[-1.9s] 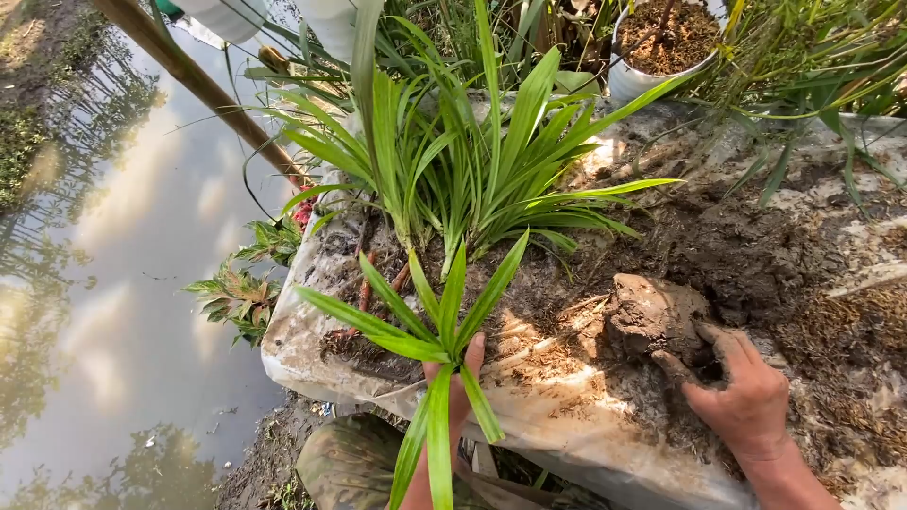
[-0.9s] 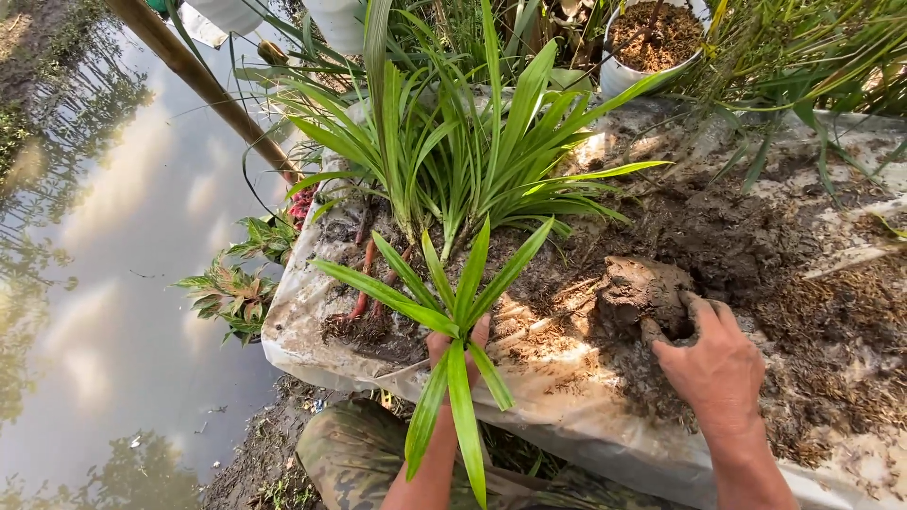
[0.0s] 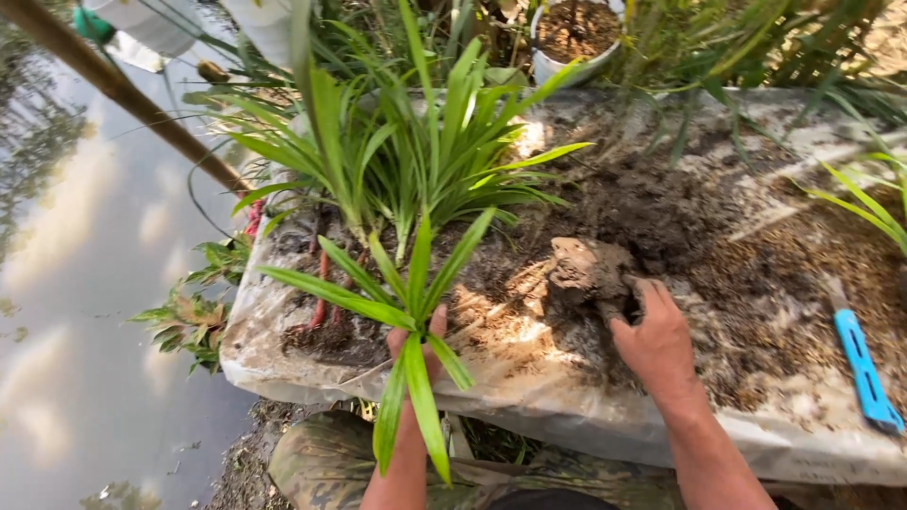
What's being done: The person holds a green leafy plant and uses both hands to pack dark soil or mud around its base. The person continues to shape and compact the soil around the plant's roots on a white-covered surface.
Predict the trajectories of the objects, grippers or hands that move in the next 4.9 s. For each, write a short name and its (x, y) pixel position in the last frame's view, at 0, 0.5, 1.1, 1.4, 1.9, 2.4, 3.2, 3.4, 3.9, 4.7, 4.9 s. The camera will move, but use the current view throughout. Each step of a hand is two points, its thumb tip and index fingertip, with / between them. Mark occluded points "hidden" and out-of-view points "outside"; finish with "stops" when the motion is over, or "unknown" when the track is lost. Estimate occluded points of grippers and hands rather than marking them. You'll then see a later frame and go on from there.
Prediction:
left hand: (454, 309)/(431, 312) (450, 311)/(438, 327) (439, 319)/(436, 317) (443, 309)/(437, 318) (443, 310)/(438, 319) (441, 308)/(439, 322) (438, 311)/(435, 318) (433, 318)/(436, 300) (440, 309)/(433, 320) (443, 305)/(435, 331) (443, 306)/(434, 331)
right hand: (615, 319)/(640, 281) (608, 304)/(625, 285) (614, 300)/(622, 284) (606, 328)/(629, 283) (599, 322)/(631, 278) (597, 316)/(622, 289) (610, 310)/(621, 293) (616, 331)/(625, 298) (621, 334)/(656, 282) (606, 329)/(635, 290) (616, 322)/(640, 286)

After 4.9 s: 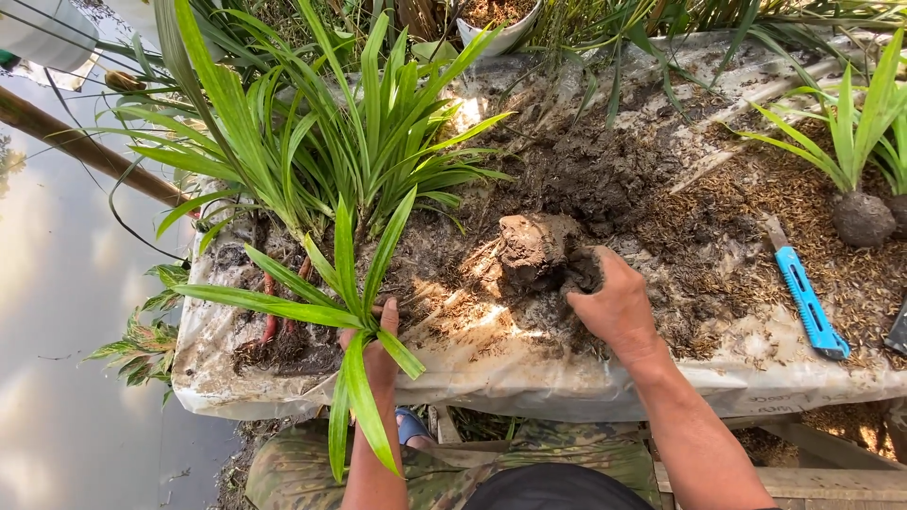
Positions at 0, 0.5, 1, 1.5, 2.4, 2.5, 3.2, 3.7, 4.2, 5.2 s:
small ball of dark mud: (582, 271) (630, 241) (559, 216) (620, 240) (654, 336) (648, 334) (626, 260) (666, 201) (684, 194) (575, 213)
left hand: (392, 301)/(388, 328) (392, 302)/(387, 311) (390, 301)/(387, 312) (387, 295)/(368, 307) (395, 301)/(384, 308) (394, 300)/(384, 308) (394, 299)/(386, 308) (393, 303)/(389, 315) stops
right hand: (570, 291)/(587, 252) (603, 248)/(615, 215) (539, 231)/(533, 190) (607, 214)/(588, 192) (649, 352)/(645, 322) (644, 352)/(643, 326) (615, 272)/(626, 254) (649, 204)/(656, 191) (661, 192)/(668, 198) (555, 191)/(551, 186)

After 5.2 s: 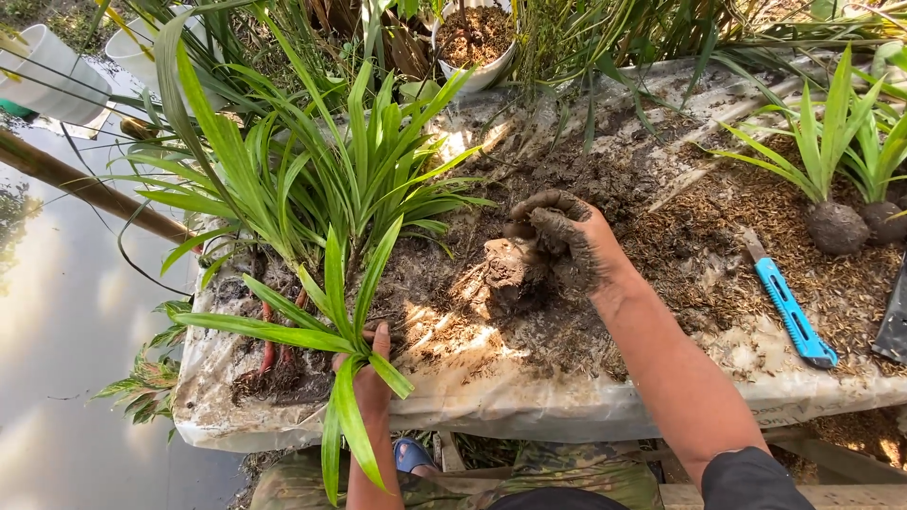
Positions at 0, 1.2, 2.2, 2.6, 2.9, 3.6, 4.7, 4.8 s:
small ball of dark mud: (550, 235) (575, 228) (576, 231) (568, 234) (533, 271) (485, 311) (501, 295) (500, 294)
right hand: (529, 215)/(525, 211) (565, 196)/(548, 198) (568, 201)/(561, 218) (571, 204)/(558, 240) (505, 263)/(506, 261) (468, 323)/(450, 307) (482, 315)/(480, 280) (507, 310)/(500, 273)

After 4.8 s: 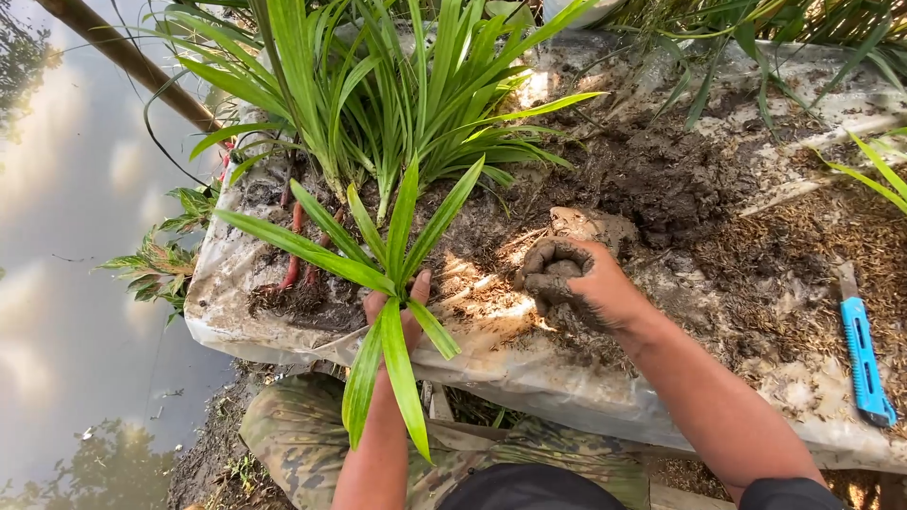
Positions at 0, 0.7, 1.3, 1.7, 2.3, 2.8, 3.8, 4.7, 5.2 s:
green leafy seedling: (395, 286) (399, 287) (395, 287) (391, 287) (361, 302) (420, 287) (424, 275) stops
small ball of dark mud: (560, 271) (532, 307) (526, 289) (532, 307) (501, 292) (498, 289) (497, 298) stops
left hand: (426, 277)/(416, 292) (433, 277)/(419, 294) (425, 282)/(412, 300) (443, 282)/(422, 284) (406, 285)/(423, 279) (474, 280)/(486, 254) (474, 279)/(467, 254) (488, 277)/(468, 257) (487, 280)/(472, 261)
right hand: (566, 290)/(564, 247) (520, 324)/(531, 338) (503, 305)/(501, 267) (533, 309)/(513, 306) (529, 324)/(500, 263) (499, 310)/(501, 256) (507, 330)/(487, 271) (498, 321)/(491, 277) (508, 321)/(497, 287)

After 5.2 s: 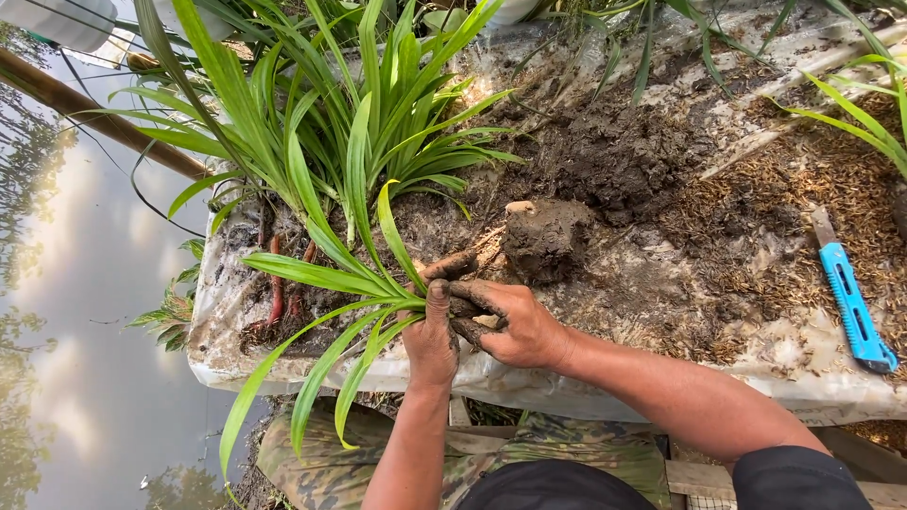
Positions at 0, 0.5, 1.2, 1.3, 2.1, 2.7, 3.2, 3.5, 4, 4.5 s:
green leafy seedling: (385, 293) (401, 267) (365, 293) (367, 297) (382, 282) (385, 273) (360, 283) (349, 293) (363, 296) (363, 300)
small ball of dark mud: (461, 306) (465, 297) (453, 304) (455, 305) (456, 304) (454, 304) (386, 314) (363, 326) (374, 328) (373, 332)
left hand: (447, 284)/(435, 267) (469, 294)/(447, 270) (429, 292)/(439, 271) (429, 294)/(437, 274) (431, 315)/(401, 293) (448, 311)/(440, 281) (401, 296)/(396, 285) (387, 302)/(368, 289) (393, 306)/(380, 293) (397, 311)/(389, 307)
right hand: (467, 322)/(449, 291) (488, 326)/(457, 281) (461, 333)/(439, 283) (469, 325)/(448, 279) (456, 312)/(448, 261) (456, 321)/(451, 277) (472, 337)/(446, 307) (507, 306)/(498, 275) (543, 285)/(547, 214) (528, 281)/(549, 211)

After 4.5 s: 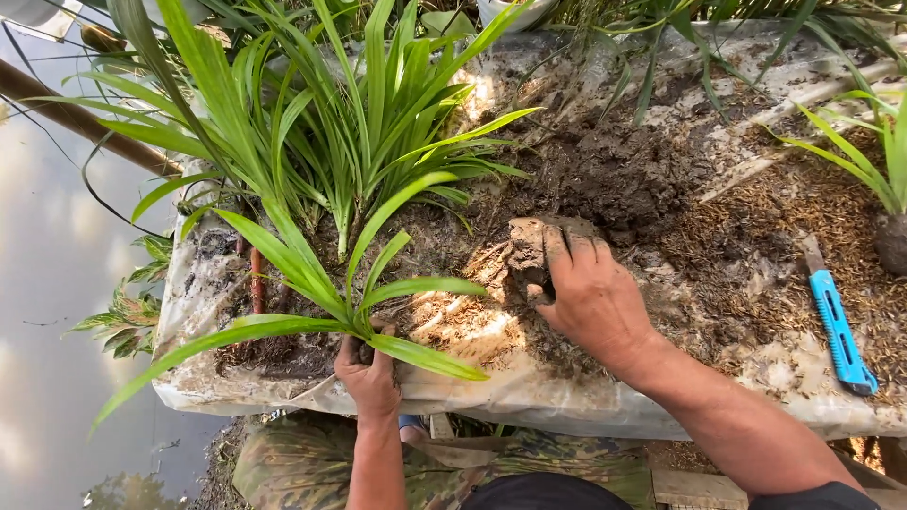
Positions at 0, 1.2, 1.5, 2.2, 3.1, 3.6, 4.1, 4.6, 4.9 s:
handful of dark mud: hidden hidden hidden (578, 268) (565, 276) (566, 278) (586, 282) (613, 267) (635, 274)
left hand: (392, 330)/(382, 326) (390, 327)/(377, 318) (395, 325)/(375, 310) (393, 325)/(374, 309) (396, 328)/(376, 309) (398, 326)/(382, 315) stops
right hand: (532, 302)/(557, 233) (562, 299)/(562, 255) (540, 291)/(560, 253) (559, 270)/(566, 253) (563, 300)/(564, 251) (555, 293)/(566, 264) (583, 303)/(594, 256) (585, 284)/(595, 249) (628, 264)/(621, 239)

